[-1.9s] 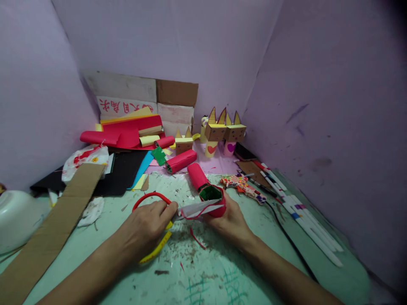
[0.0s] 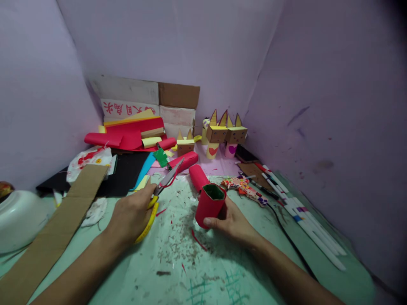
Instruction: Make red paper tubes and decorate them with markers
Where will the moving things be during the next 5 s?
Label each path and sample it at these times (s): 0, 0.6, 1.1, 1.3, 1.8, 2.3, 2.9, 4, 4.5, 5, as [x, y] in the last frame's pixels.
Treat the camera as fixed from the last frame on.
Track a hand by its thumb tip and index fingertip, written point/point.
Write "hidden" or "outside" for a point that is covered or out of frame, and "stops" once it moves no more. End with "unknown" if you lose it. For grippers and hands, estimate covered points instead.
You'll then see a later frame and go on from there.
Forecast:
scissors with red and yellow handles: [155, 195] [145, 193] [138, 197] stops
short red paper tube with green inside: [210, 206] [208, 208] [189, 225] [193, 227] [199, 230] [202, 213] [194, 215] [162, 192] [189, 206] [188, 206]
short red paper tube with patterned inside: [198, 177] [198, 177] [198, 177] [198, 177] [198, 177] [198, 177] [198, 177] [203, 183] [211, 203] [211, 206]
red paper trimming strip: [168, 184] [155, 184] [155, 183] [155, 183] [155, 183] hidden hidden hidden hidden hidden
left hand: [154, 197]/[157, 192] [141, 198]/[137, 188] [198, 236]/[201, 213] [199, 240]/[196, 223] [202, 243]/[200, 226] [198, 231]/[201, 206] [201, 240]/[194, 196] [171, 200]/[164, 180] [195, 223]/[193, 201] [193, 226]/[193, 203]
right hand: [202, 221]/[205, 196] [204, 229]/[201, 198] [202, 232]/[202, 209] [194, 251]/[197, 209] [190, 255]/[190, 218] [192, 224]/[197, 190] [196, 226]/[199, 186] [195, 183]/[198, 178] [202, 220]/[201, 197] [199, 225]/[199, 203]

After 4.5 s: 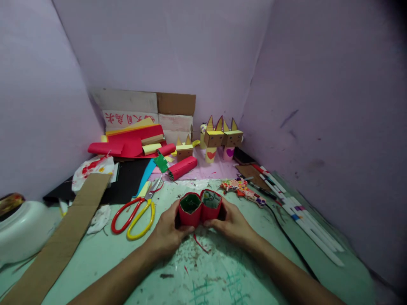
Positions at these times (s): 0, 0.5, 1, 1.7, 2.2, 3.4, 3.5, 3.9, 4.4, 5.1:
short red paper tube with green inside: [190, 209] [188, 210] [188, 210] [189, 208] [190, 210] [190, 210] [190, 210] [191, 211] [188, 155] [187, 160]
short red paper tube with patterned inside: [211, 206] [210, 209] [210, 208] [210, 209] [208, 208] [208, 208] [208, 208] [209, 208] [199, 160] [199, 162]
long red paper tube: [182, 168] [182, 168] [182, 168] [182, 168] [182, 168] [164, 188] [166, 188] [162, 188] [155, 182] [191, 196]
left hand: [196, 226]/[194, 204] [195, 229]/[194, 206] [196, 230]/[194, 209] [195, 231]/[195, 201] [167, 228]/[170, 192] [149, 197]/[150, 184] [150, 197]/[151, 185] [150, 194]/[148, 183] [143, 189]/[142, 180] [172, 200]/[182, 201]
right hand: [202, 222]/[201, 200] [200, 228]/[199, 207] [200, 229]/[199, 207] [199, 237]/[199, 201] [197, 166]/[188, 161] [211, 222]/[192, 187] [211, 218]/[191, 191] [202, 223]/[189, 214] [197, 152]/[194, 155] [186, 190]/[186, 189]

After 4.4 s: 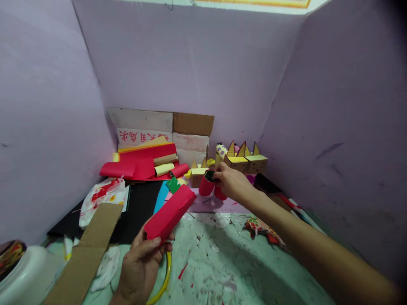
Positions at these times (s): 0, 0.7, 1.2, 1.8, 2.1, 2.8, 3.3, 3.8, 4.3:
scissors with red and yellow handles: [164, 258] [164, 258] [160, 241] [156, 238] [180, 267] [171, 263] [197, 290] [196, 290] [201, 301]
long red paper tube: [170, 214] [214, 240] [226, 248] [234, 236] [238, 233] [241, 239] [239, 246] stops
red paper trimming strip: hidden hidden [172, 220] [191, 220] [203, 219] [181, 195] [211, 211] [213, 215] [224, 229]
left hand: [163, 239]/[158, 215] [199, 259]/[206, 251] [140, 261]/[152, 239] [161, 244]/[153, 226] [187, 273]/[190, 247] [182, 267]/[183, 244] [199, 300]/[206, 262] [186, 300]/[203, 262] outside/[207, 277]
right hand: [218, 181]/[214, 183] [219, 250]/[212, 238] [230, 245]/[217, 234] [245, 232]/[236, 229] [245, 225]/[233, 215] [246, 227]/[229, 216] [243, 234]/[228, 230] [241, 233]/[226, 225] [245, 234]/[231, 232]

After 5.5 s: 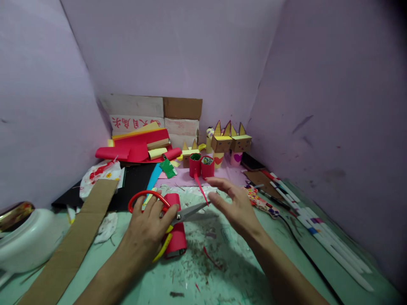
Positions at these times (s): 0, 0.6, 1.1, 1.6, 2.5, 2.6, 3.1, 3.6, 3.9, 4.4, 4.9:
scissors with red and yellow handles: [173, 219] [149, 201] [150, 204] [123, 195] [169, 221] [170, 223] [175, 225] [176, 236] [176, 238] [176, 238] [155, 224]
long red paper tube: [174, 225] [174, 225] [169, 224] [225, 199] [213, 212] [213, 212] [211, 229] [216, 237] [216, 238] [215, 241] [222, 214]
red paper trimming strip: [201, 189] [167, 301] [176, 302] hidden hidden hidden hidden hidden hidden hidden hidden
left hand: [165, 221]/[175, 207] [145, 211]/[152, 193] [157, 203]/[155, 198] [141, 191]/[134, 188] [174, 225]/[175, 211] [175, 225]/[176, 211] [172, 235]/[186, 211] [162, 251]/[189, 225] [163, 251]/[190, 229] [162, 249]/[189, 231] [166, 223]/[171, 219]
right hand: [206, 191]/[207, 187] outside [164, 232]/[175, 201] [228, 206]/[223, 189] [204, 230]/[202, 209] [206, 233]/[202, 211] [214, 243]/[204, 229] [218, 255]/[202, 234] [214, 255]/[204, 245] [214, 255]/[204, 248] [211, 227]/[205, 212]

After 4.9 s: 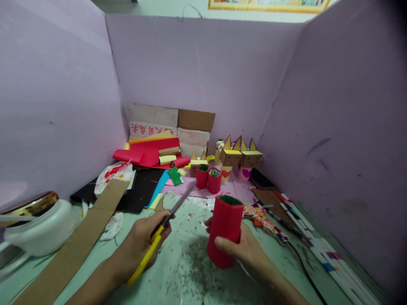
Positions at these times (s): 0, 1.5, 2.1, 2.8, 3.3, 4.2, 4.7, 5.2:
scissors with red and yellow handles: [159, 230] [153, 215] [153, 215] [150, 214] [153, 204] [189, 224] [182, 216] [180, 217]
long red paper tube: [225, 230] [191, 225] [207, 234] [214, 225] [212, 224] [221, 215] [217, 226] [227, 271]
left hand: [169, 230]/[174, 227] [193, 237]/[196, 224] [198, 241]/[198, 212] [134, 233]/[145, 211] [161, 205]/[155, 204] [181, 242]/[192, 216] [185, 224]/[188, 209] [195, 240]/[193, 220]
right hand: [213, 242]/[208, 226] [218, 213]/[209, 215] [209, 237]/[204, 217] [217, 218]/[214, 214] [214, 219]/[211, 212] [226, 212]/[222, 206] [225, 213]/[217, 214] unknown

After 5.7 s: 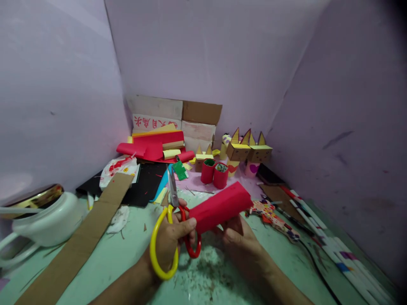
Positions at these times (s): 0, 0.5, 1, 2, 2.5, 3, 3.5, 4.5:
scissors with red and yellow handles: [174, 209] [199, 224] [205, 228] [202, 228] [201, 226] [201, 231] [195, 220] [196, 223]
long red paper tube: [219, 208] [251, 203] [255, 202] [252, 204] [254, 203] [253, 207] [251, 202] [249, 204]
left hand: [198, 218]/[183, 204] [194, 234]/[205, 216] [183, 240]/[206, 214] [183, 240]/[204, 216] [180, 233]/[203, 213] [180, 239]/[203, 217] [186, 230]/[202, 209] [179, 231]/[199, 211]
right hand: [226, 232]/[222, 203] [258, 203]/[248, 194] [254, 207]/[246, 189] [256, 206]/[246, 188] [258, 205]/[248, 187] [257, 206]/[244, 193] [251, 208]/[245, 191] [247, 214]/[242, 193]

